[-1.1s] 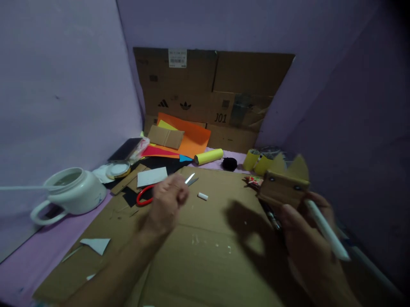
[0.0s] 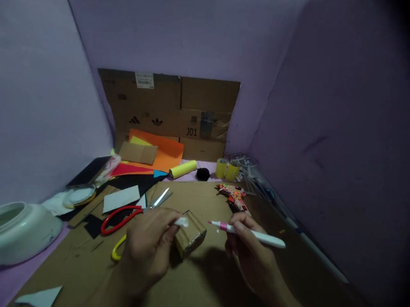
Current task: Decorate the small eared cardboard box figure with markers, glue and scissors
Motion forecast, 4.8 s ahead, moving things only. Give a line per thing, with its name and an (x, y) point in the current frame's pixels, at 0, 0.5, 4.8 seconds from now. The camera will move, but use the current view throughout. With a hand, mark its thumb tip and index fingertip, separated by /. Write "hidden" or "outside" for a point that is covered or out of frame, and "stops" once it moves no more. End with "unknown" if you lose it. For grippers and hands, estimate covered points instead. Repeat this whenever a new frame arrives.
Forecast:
white marker with pink tip: (249, 234) (239, 250) hidden
small white marker cap: (182, 222) (200, 241) hidden
left hand: (175, 222)/(183, 219) (189, 240)/(202, 240) unknown
right hand: (235, 221)/(232, 229) (219, 237)/(219, 251) (234, 166)/(234, 164)

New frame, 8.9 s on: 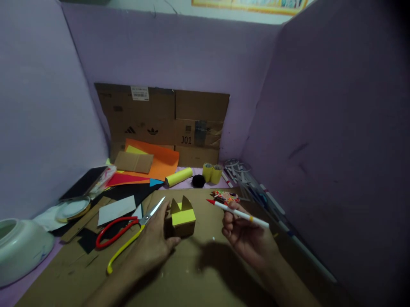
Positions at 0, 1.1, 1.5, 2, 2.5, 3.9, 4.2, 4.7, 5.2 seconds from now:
eared cardboard box figure: (183, 219) (195, 229) (198, 229) stops
white marker with red and yellow tips: (239, 213) (216, 223) (237, 221) (236, 235) (232, 232) (235, 239) stops
left hand: (176, 235)/(170, 199) (193, 245)/(197, 217) (197, 242)/(196, 218) (196, 241)/(196, 218) (198, 240)/(195, 218) (199, 243)/(196, 219) stops
right hand: (236, 220)/(233, 208) (200, 237)/(209, 216) (237, 217)/(226, 217) (217, 227)/(212, 227) (208, 228)/(211, 231) (209, 233)/(209, 240) stops

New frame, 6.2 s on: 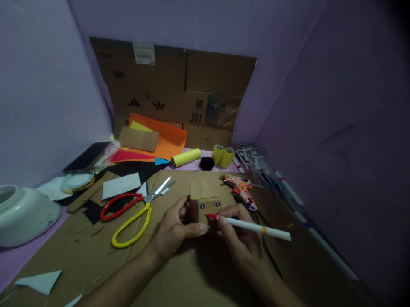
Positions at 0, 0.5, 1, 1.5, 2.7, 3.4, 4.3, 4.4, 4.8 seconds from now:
white marker with red and yellow tips: (250, 226) (251, 227) (268, 223) (262, 222) (258, 209) (241, 219) (250, 226) (248, 226) (242, 237)
small white marker cap: (165, 191) (165, 191) (165, 191) (165, 191) (165, 191) (148, 198) (200, 240) (201, 240) (204, 242)
left hand: (209, 229)/(205, 199) (209, 228)/(205, 198) (207, 227)/(204, 199) (207, 225)/(203, 197) (201, 221)/(190, 194) (156, 190)/(160, 187) (201, 242)/(205, 254) (201, 239)/(205, 250) (202, 242)/(208, 253)
right hand: (219, 218)/(219, 226) (219, 219)/(220, 226) (237, 211)/(238, 219) (231, 211)/(230, 220) (241, 203)/(241, 217) (230, 218)/(227, 233) (233, 223)/(226, 231) (230, 227)/(224, 235) (218, 238)/(217, 242)

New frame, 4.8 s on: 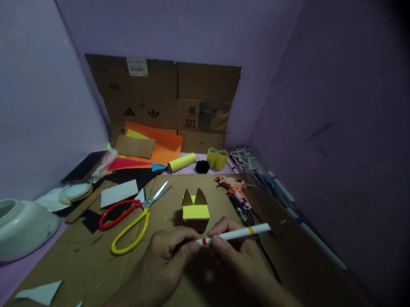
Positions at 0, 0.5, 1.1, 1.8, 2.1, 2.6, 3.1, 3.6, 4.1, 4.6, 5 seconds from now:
white marker with red and yellow tips: (234, 235) (213, 251) (223, 277) (247, 225) (230, 213) (210, 215) (207, 224) stops
small white marker cap: (199, 242) (197, 294) (256, 304) (259, 257) (237, 237) (211, 231) (208, 233) stops
small white marker cap: hidden (229, 213) (150, 216) hidden hidden hidden hidden hidden (164, 205) stops
white marker with blue tip: hidden hidden hidden hidden hidden hidden hidden (313, 205) outside (241, 239) (243, 202)
small white marker cap: hidden hidden hidden hidden hidden hidden hidden hidden (219, 303) (153, 197) (175, 217)
left hand: (197, 241)/(203, 251) (197, 247)/(194, 275) (152, 209)/(154, 227) (193, 227)/(180, 186) (193, 220)/(184, 194) unknown
right hand: (211, 236)/(211, 241) (205, 252)/(206, 264) (214, 273)/(236, 297) (241, 206)/(218, 214) (222, 204)/(215, 216) (211, 218)/(208, 203) (295, 217)/(297, 219) (308, 217)/(309, 222) unknown

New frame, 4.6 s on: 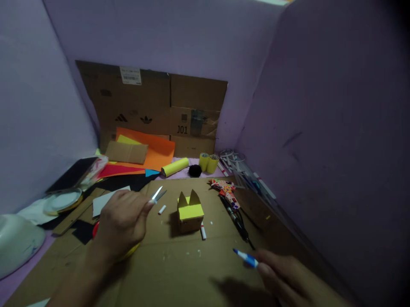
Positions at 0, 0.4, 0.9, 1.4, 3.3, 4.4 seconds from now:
eared cardboard box figure: (190, 213) (190, 213) (191, 212) hidden (204, 222) (201, 222)
white marker with blue tip: (233, 235) (233, 202) (202, 193) (259, 203) (234, 215) (227, 216)
small white marker cap: (151, 203) (172, 221) stops
left hand: (153, 208)/(154, 217) (162, 222)/(170, 192) (188, 225)/(180, 194) unknown

